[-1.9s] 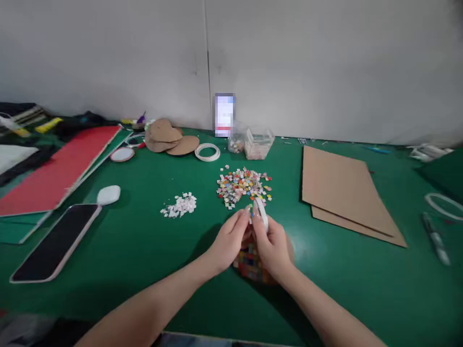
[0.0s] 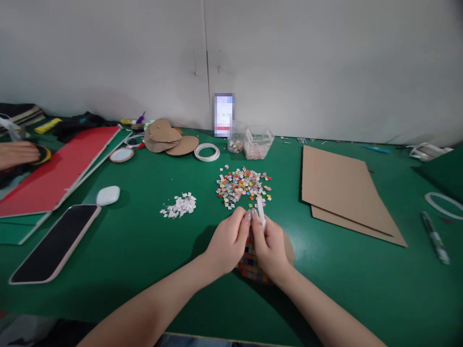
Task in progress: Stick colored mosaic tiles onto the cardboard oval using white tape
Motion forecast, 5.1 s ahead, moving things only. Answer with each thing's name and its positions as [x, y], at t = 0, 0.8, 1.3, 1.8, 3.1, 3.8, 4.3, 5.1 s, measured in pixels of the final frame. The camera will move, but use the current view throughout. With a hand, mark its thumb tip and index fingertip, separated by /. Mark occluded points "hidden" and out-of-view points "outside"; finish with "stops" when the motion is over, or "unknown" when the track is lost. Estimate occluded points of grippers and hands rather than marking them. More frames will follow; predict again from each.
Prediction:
left hand: [248, 217]/[247, 230] [242, 209]/[244, 225] [249, 216]/[248, 231] [247, 213]/[249, 228] [233, 198]/[230, 212] [237, 201]/[237, 211] [232, 196]/[227, 216] [243, 204]/[235, 215]
right hand: [253, 219]/[251, 232] [251, 222]/[249, 234] [252, 219]/[250, 233] [251, 219]/[252, 234] [259, 212]/[261, 229] stops

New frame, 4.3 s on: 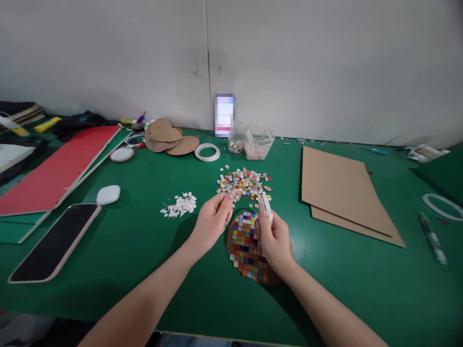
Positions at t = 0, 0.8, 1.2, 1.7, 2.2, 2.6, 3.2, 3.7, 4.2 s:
left hand: [233, 195]/[228, 216] [243, 204]/[236, 215] [248, 209]/[237, 215] [237, 198]/[238, 220] [246, 207]/[245, 213] [244, 206]/[245, 217] [238, 201]/[239, 219] [242, 202]/[238, 221] [242, 203]/[238, 219]

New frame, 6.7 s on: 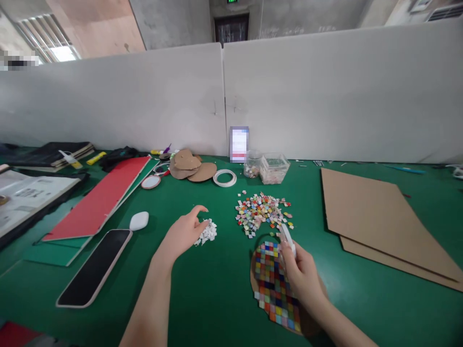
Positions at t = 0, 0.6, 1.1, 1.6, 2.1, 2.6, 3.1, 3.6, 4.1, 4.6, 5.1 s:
white tape roll: [287, 239] [290, 239] [290, 239] [292, 240] [293, 240] [293, 239] [293, 240] [293, 240] [290, 242] [276, 244] [278, 234]
left hand: [208, 222]/[208, 214] [212, 220]/[210, 215] [209, 217]/[211, 214] [215, 221]/[210, 208] [211, 224]/[212, 211] [206, 223]/[211, 214] [209, 218]/[211, 217] [214, 217]/[215, 210] [244, 219]/[248, 237] [274, 252]/[267, 263] [252, 224]/[252, 226]
right hand: [281, 244]/[283, 259] [283, 242]/[289, 261] [284, 242]/[289, 261] [285, 241]/[289, 260] [286, 242]/[290, 260] [287, 241]/[291, 260] [287, 241]/[290, 259] [287, 241]/[291, 259] [281, 244]/[286, 262] [276, 243]/[280, 268] [283, 241]/[270, 252]

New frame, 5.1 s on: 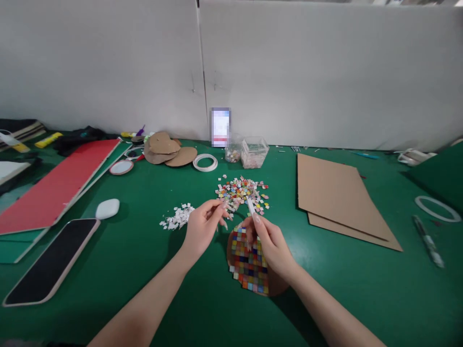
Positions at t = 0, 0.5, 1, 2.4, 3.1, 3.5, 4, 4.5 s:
white tape roll: [252, 213] [243, 225] [250, 215] [285, 204] [246, 219] [246, 218] [242, 223] [245, 222]
left hand: [227, 206]/[228, 208] [230, 228]/[245, 210] [236, 223]/[246, 210] [221, 201]/[223, 203] [225, 203]/[233, 205] [226, 205]/[232, 207] [232, 211]/[237, 214] [239, 221]/[240, 220]
right hand: [255, 219]/[244, 230] [245, 232]/[231, 237] [251, 222]/[246, 233] [291, 210]/[279, 220] [251, 227]/[255, 243] [248, 225]/[241, 236] [243, 233]/[249, 250] [242, 232]/[253, 249]

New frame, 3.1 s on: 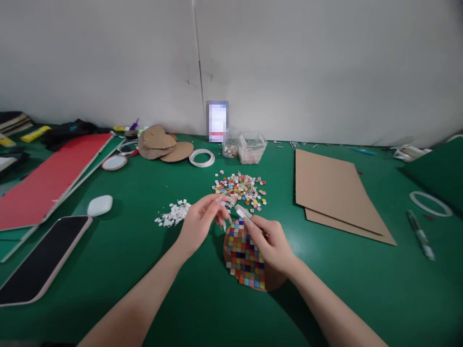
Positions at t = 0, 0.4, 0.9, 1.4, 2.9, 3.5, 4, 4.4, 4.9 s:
white tape roll: [243, 215] [243, 214] [239, 220] [241, 219] [241, 220] [240, 226] [234, 225] [254, 229] [260, 226]
left hand: [221, 199]/[229, 201] [222, 201]/[228, 203] [228, 207]/[234, 210] [235, 217]/[237, 216] [233, 214]/[234, 217] [233, 217]/[231, 205] [207, 197]/[202, 182] [239, 216]/[242, 205] [246, 232]/[247, 212]
right hand: [248, 223]/[252, 239] [244, 221]/[237, 232] [239, 229]/[245, 246] [239, 229]/[249, 246] [241, 228]/[252, 244] [239, 233]/[253, 251] [237, 240]/[239, 259] [258, 213]/[261, 243] [243, 225]/[244, 249]

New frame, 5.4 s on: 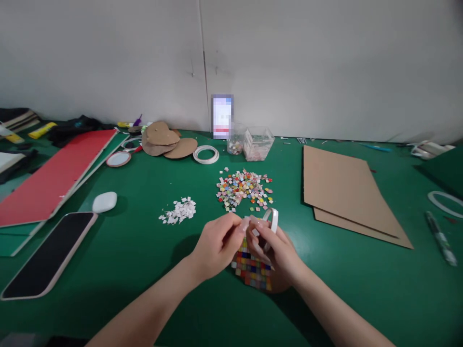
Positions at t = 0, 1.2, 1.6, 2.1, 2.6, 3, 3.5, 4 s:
left hand: [242, 225]/[240, 239] [246, 238]/[243, 245] [245, 242]/[241, 246] [245, 240]/[245, 246] [244, 238]/[245, 245] [245, 240]/[244, 246] [244, 244]/[241, 248] [245, 247]/[243, 248]
right hand: [255, 220]/[258, 244] [250, 220]/[250, 237] [249, 222]/[248, 240] [250, 222]/[245, 232] stops

